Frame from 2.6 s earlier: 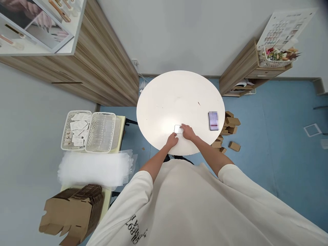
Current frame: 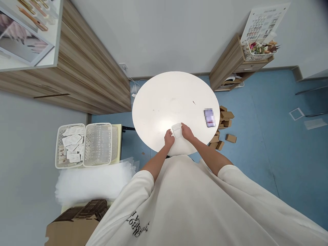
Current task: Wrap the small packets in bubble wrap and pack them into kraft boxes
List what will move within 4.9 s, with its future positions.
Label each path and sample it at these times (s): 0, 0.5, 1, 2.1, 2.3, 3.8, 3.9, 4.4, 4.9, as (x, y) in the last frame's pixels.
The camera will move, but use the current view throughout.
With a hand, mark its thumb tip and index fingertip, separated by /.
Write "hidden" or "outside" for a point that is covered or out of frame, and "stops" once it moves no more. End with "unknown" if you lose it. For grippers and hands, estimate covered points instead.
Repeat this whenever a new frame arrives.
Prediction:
white card of pink press-on nails: hidden hidden hidden hidden hidden (44, 146) (52, 143) (128, 132) (172, 129)
left hand: (173, 136)/(170, 129) (176, 138)/(173, 132) (172, 137)/(170, 132) (104, 147)/(104, 142) (89, 149)/(88, 143) (76, 140)/(63, 133) (84, 137)/(70, 128) (142, 131)/(137, 120) (173, 133)/(170, 121)
right hand: (183, 128)/(181, 124) (183, 136)/(180, 132) (184, 133)/(182, 129) (119, 142)/(115, 142) (107, 144)/(103, 144) (98, 142)/(95, 141) (102, 139)/(99, 137) (144, 127)/(145, 124) (176, 127)/(177, 127)

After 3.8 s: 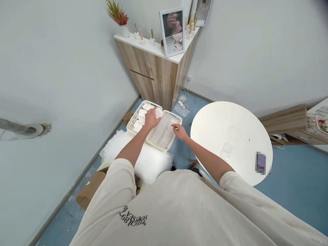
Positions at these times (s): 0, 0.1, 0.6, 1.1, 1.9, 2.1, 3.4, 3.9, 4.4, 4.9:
white card of pink press-on nails: (158, 113) (168, 114) (215, 136) (237, 152) (229, 155) (229, 155) (229, 150) stops
left hand: (161, 118)/(157, 108) (170, 119)/(166, 108) (214, 141)/(215, 130) (232, 157)/(232, 145) (224, 160)/(221, 151) (224, 158)/(220, 150) (231, 146)/(228, 142) (226, 152)/(226, 148) (222, 161)/(226, 154) (222, 162)/(226, 154)
right hand: (175, 128)/(171, 126) (179, 128)/(176, 125) (216, 138)/(215, 136) (238, 154)/(238, 154) (231, 158)/(229, 157) (233, 159)/(230, 156) (241, 148)/(236, 146) (240, 152)/(233, 150) (227, 162)/(228, 154) (226, 164)/(227, 154)

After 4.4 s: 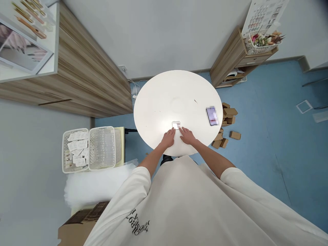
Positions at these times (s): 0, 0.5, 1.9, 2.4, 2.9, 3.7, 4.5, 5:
sheet of bubble wrap: hidden hidden hidden (105, 180) (105, 180) (96, 188) (144, 161) (165, 140)
left hand: (174, 140)/(176, 130) (174, 140)/(177, 130) (163, 148)/(161, 138) (143, 170)/(140, 160) (128, 193)/(125, 184) (128, 199)/(123, 188) (149, 171)/(149, 163) (166, 151)/(165, 143)
right hand: (180, 136)/(179, 128) (181, 139)/(179, 129) (175, 139)/(171, 133) (151, 160)/(148, 153) (135, 185)/(133, 178) (120, 183)/(118, 176) (155, 151)/(153, 143) (180, 133)/(178, 128)

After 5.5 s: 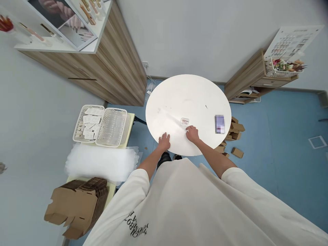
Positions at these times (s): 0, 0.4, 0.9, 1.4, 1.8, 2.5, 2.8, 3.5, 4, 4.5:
small clear hinged plastic case: (185, 122) (185, 122) (184, 122) (187, 124) (190, 126) (180, 126) (181, 126) (181, 126) (181, 125) (184, 126)
white card of pink press-on nails: (185, 122) (185, 122) (184, 122) (187, 124) (190, 126) (180, 126) (182, 126) (182, 126) hidden hidden
sheet of bubble wrap: (173, 126) (172, 119) (175, 114) (175, 114) (175, 114) (175, 114) (175, 114) (181, 114) (182, 112) (182, 111)
left hand: (168, 143)/(169, 135) (164, 133)/(166, 126) (163, 134)/(167, 126) (164, 134)/(168, 125) (175, 134)/(180, 126) (173, 134)/(176, 126) (177, 132)/(179, 125) (178, 128)/(179, 122) (179, 130)/(183, 129) (178, 130)/(182, 125)
right hand: (189, 132)/(186, 130) (179, 139)/(177, 136) (185, 127)/(185, 120) (188, 128)/(190, 122) (190, 130)/(192, 122) (184, 131)/(181, 122) (186, 138)/(185, 135) (187, 133)/(186, 133) (187, 125)/(186, 126) (190, 126)/(188, 123)

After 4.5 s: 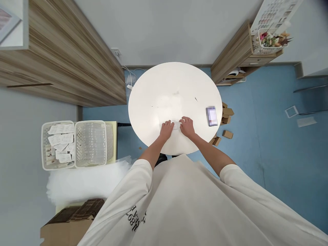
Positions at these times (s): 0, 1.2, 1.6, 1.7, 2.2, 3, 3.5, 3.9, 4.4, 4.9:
sheet of bubble wrap: (171, 114) (170, 127) (169, 124) (169, 123) (170, 125) (172, 128) (168, 129) (160, 130) stops
left hand: (170, 130)/(174, 124) (169, 136)/(171, 135) (169, 132)/(169, 129) (169, 132)/(169, 128) (170, 137)/(171, 126) (172, 137)/(175, 129) (169, 138)/(172, 129) (162, 136)/(163, 128) (161, 131)/(160, 131) (162, 132)/(158, 130)
right hand: (182, 125)/(179, 122) (176, 135)/(174, 134) (174, 130)/(172, 129) (174, 129)/(172, 128) (179, 129)/(179, 124) (181, 132)/(182, 131) (175, 133)/(175, 127) (172, 134)/(171, 127) stops

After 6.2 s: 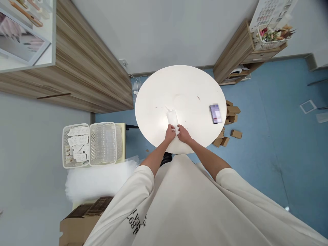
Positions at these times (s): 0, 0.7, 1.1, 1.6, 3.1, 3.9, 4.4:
sheet of bubble wrap: (173, 122) (174, 124) (174, 125) (173, 126) (163, 123) (146, 121) (147, 122)
left hand: (174, 133)/(174, 128) (172, 137)/(175, 128) (172, 136)/(175, 129) (172, 135)/(173, 132) (163, 134)/(162, 125) (148, 134)/(149, 123) (149, 138)/(149, 127)
right hand: (180, 134)/(177, 126) (181, 134)/(176, 129) (181, 137)/(176, 130) (178, 135)/(176, 133) (168, 130)/(166, 124) (154, 128)/(150, 120) (163, 138)/(159, 128)

